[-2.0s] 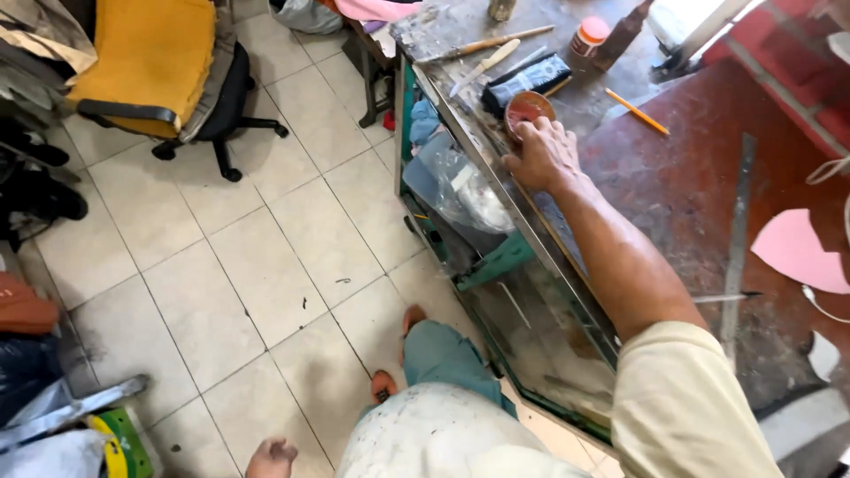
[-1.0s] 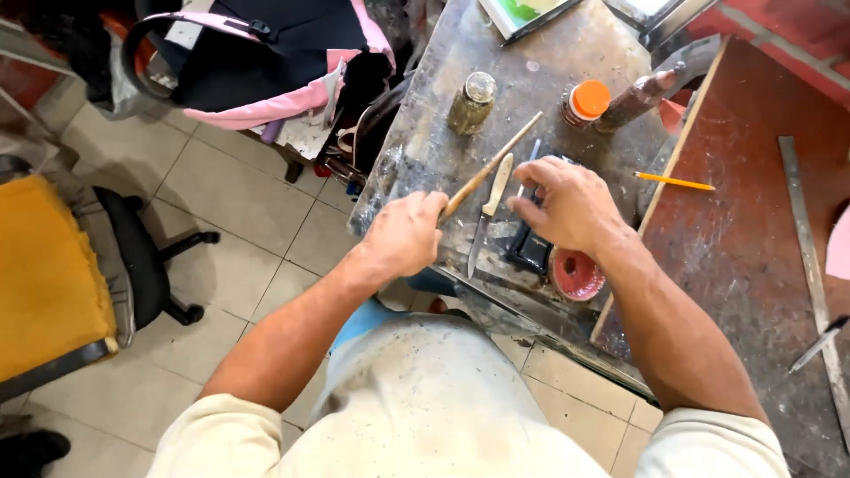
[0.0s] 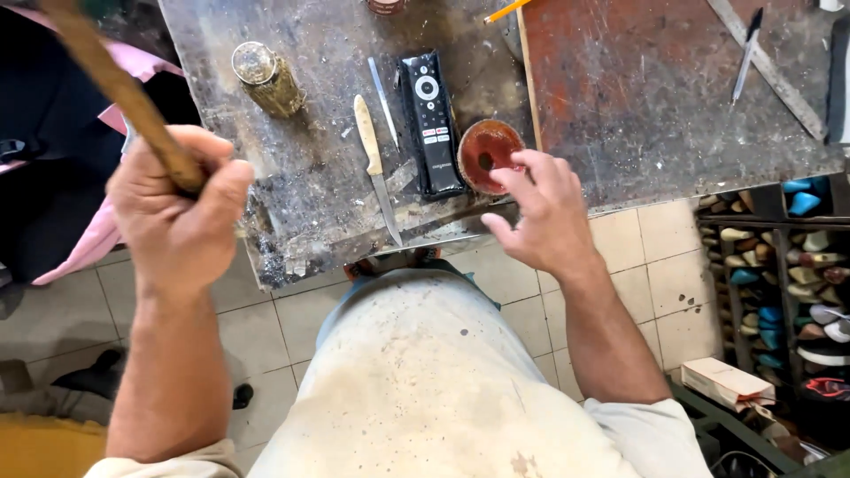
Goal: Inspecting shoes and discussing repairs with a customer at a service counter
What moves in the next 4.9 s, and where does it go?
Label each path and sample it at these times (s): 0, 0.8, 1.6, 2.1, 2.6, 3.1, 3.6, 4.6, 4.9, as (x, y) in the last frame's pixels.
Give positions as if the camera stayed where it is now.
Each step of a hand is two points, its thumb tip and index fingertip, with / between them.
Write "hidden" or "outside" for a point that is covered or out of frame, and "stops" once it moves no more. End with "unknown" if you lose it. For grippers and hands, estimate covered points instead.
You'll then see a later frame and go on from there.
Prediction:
long wooden brush: (126, 93) (287, 114) (159, 113) (119, 5) outside outside (775, 134) outside outside
short wooden brush: hidden (462, 122) (260, 168) (179, 83) (259, 34) (283, 93) (717, 234) outside outside
brown squeeze bottle: outside outside outside outside outside (600, 110) (747, 404) outside outside
small jar with orange lid: (386, 5) (386, 5) (386, 5) (386, 5) outside (565, 67) (721, 378) outside outside
crusty glass glue jar: (267, 80) (267, 80) (267, 80) (267, 80) (279, 73) (316, 124) (670, 230) outside outside
left hand: (245, 159)/(226, 158) (348, 236)/(336, 221) (303, 202)/(297, 207) (236, 125)/(212, 118) (279, 101)/(242, 40) (342, 151)/(308, 93) (731, 265)/(727, 218) outside outside
right hand: (490, 212)/(497, 178) (487, 191)/(483, 174) (402, 208)/(410, 178) outside (345, 40)/outside (574, 155)/(602, 94) (744, 403)/(732, 384) outside outside

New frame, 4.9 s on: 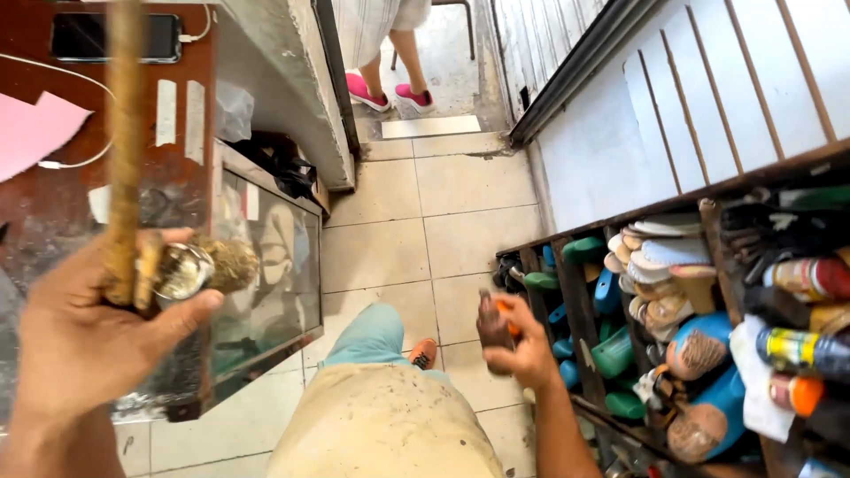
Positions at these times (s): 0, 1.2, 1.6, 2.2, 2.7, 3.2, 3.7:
long wooden brush: (125, 153) outside outside outside outside outside outside
brown squeeze bottle: (494, 329) outside outside outside outside outside outside
small jar with orange lid: (509, 319) outside outside outside outside outside outside
crusty glass glue jar: (203, 268) outside outside outside outside outside outside
left hand: (214, 295)/(182, 259) outside outside outside outside outside outside
right hand: (482, 354)/(482, 319) (534, 4)/outside outside outside outside outside outside

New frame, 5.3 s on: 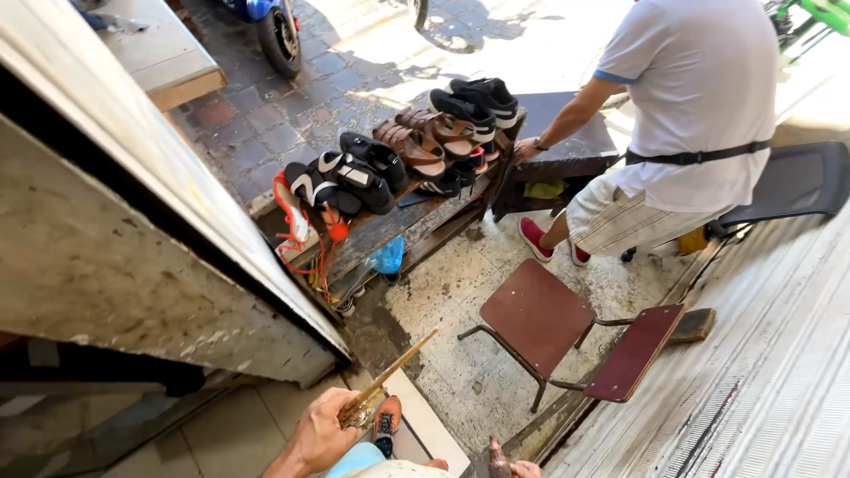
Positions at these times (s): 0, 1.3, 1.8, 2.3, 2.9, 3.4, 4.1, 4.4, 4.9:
long wooden brush: (390, 373) (361, 379) (364, 385) (360, 384) (342, 379) stops
brown squeeze bottle: (498, 461) outside outside outside outside stops
crusty glass glue jar: (361, 412) (329, 412) (331, 420) (334, 420) (326, 418) stops
left hand: (354, 428)/(363, 398) (314, 429)/(334, 427) (323, 436)/(332, 404) (326, 440)/(337, 408) (316, 438)/(321, 405) stops
right hand: (495, 468)/(500, 477) outside outside outside outside stops

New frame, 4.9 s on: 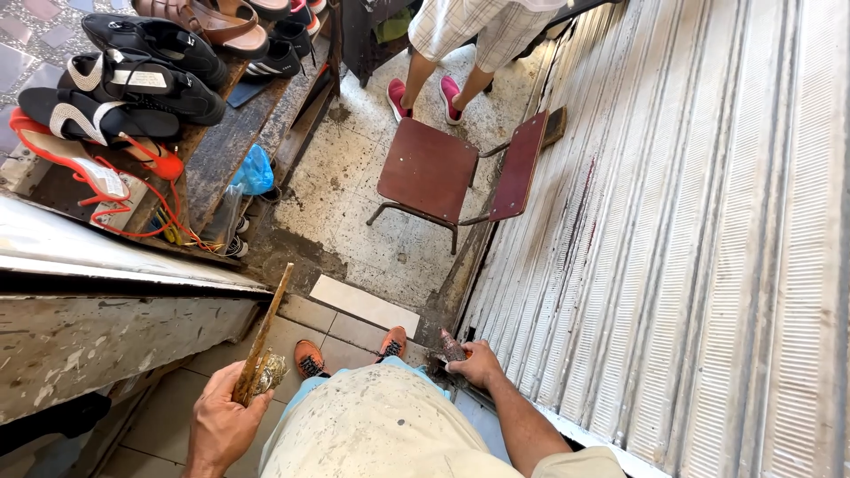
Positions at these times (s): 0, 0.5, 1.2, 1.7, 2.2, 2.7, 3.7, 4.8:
brown squeeze bottle: (453, 349) (451, 348) (448, 350) (449, 354) (450, 351) (451, 352) (450, 351) (418, 314)
crusty glass glue jar: (268, 372) (267, 374) (266, 379) (268, 377) (267, 376) (264, 378) (265, 380) (264, 389)
right hand: (448, 368)/(460, 349) (444, 366)/(461, 347) (443, 368)/(461, 350) (444, 373)/(457, 357) (446, 370)/(460, 352) (446, 370)/(458, 355) (444, 370)/(460, 351) (414, 333)/(418, 314)

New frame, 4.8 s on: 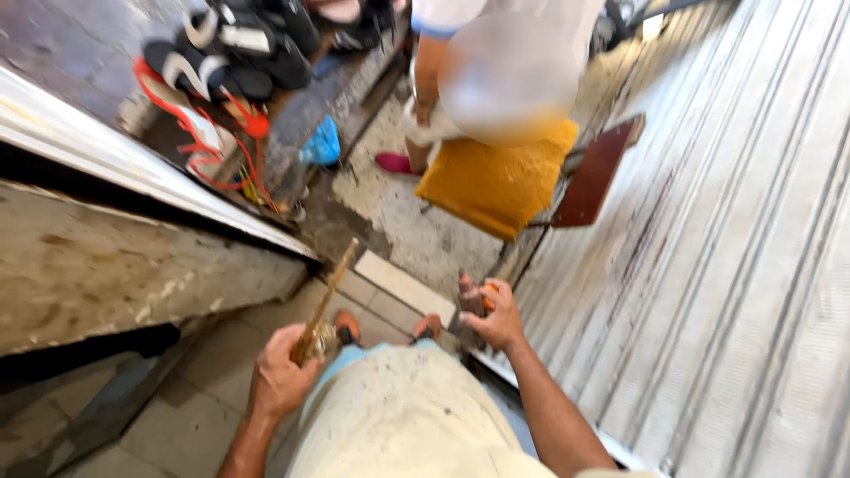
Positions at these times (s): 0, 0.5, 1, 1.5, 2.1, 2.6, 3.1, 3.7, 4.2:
long wooden brush: (325, 300) (340, 295) (337, 269) (334, 223) (321, 181) (325, 184) (317, 163) (318, 146) (318, 140)
brown squeeze bottle: (470, 297) (454, 275) (408, 178) (417, 82) (400, 64) (417, 12) outside outside outside
small jar with orange lid: (487, 297) (470, 264) (427, 171) hidden hidden hidden hidden outside (465, 4)
crusty glass glue jar: (320, 341) (334, 337) (333, 308) (328, 260) (329, 209) (323, 207) (336, 180) (338, 162) (340, 156)
left hand: (318, 359)/(306, 328) (335, 354)/(320, 327) (342, 322)/(328, 299) (333, 277)/(328, 243) (333, 220)/(316, 202) (325, 225)/(309, 199) (343, 195)/(320, 175) (346, 177)/(324, 158) (348, 170)/(325, 153)
right hand: (464, 316)/(470, 298) (442, 294)/(447, 271) (408, 214)/(414, 188) (415, 119)/(426, 105) (399, 107)/(409, 100) (423, 64)/(441, 68) (461, 6)/(472, 8) (456, 11)/(472, 8) (441, 35)/(452, 23)

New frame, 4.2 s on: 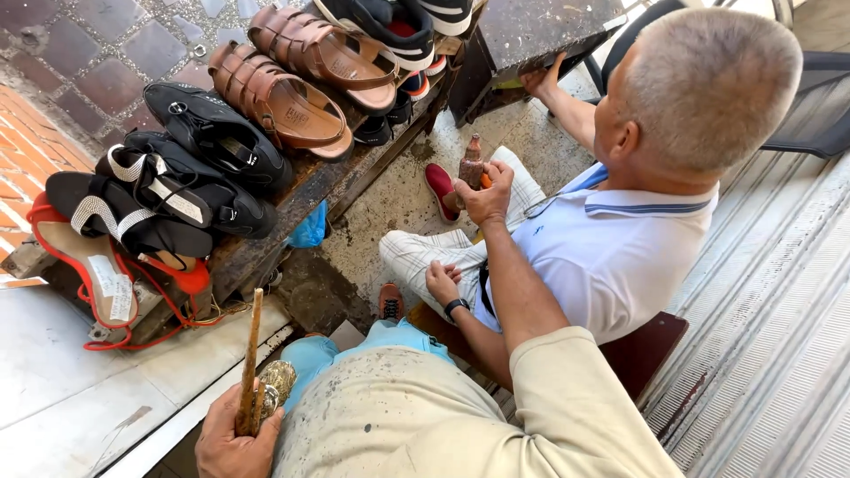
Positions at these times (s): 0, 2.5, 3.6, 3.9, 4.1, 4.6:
long wooden brush: (250, 360) (305, 265) (380, 158) (413, 153) (467, 169) (511, 173)
short wooden brush: hidden hidden (374, 208) (410, 194) (455, 205) hidden
brown squeeze bottle: (469, 170) (532, 72) stops
small jar with orange lid: (487, 178) (501, 93) stops
crusty glass glue jar: (274, 385) (313, 316) (393, 228) (457, 247) (484, 265) (503, 289)
left hand: (280, 410)/(254, 382) (321, 336)/(303, 307) (382, 243)/(375, 214) (411, 229)/(408, 213) (452, 235)/(450, 216) (486, 230)/(484, 222)
right hand: (456, 181)/(473, 165) (445, 217)/(467, 198) (382, 253)/(390, 210) (437, 262)/(462, 226) (464, 273)/(494, 242) (481, 297)/(516, 271)

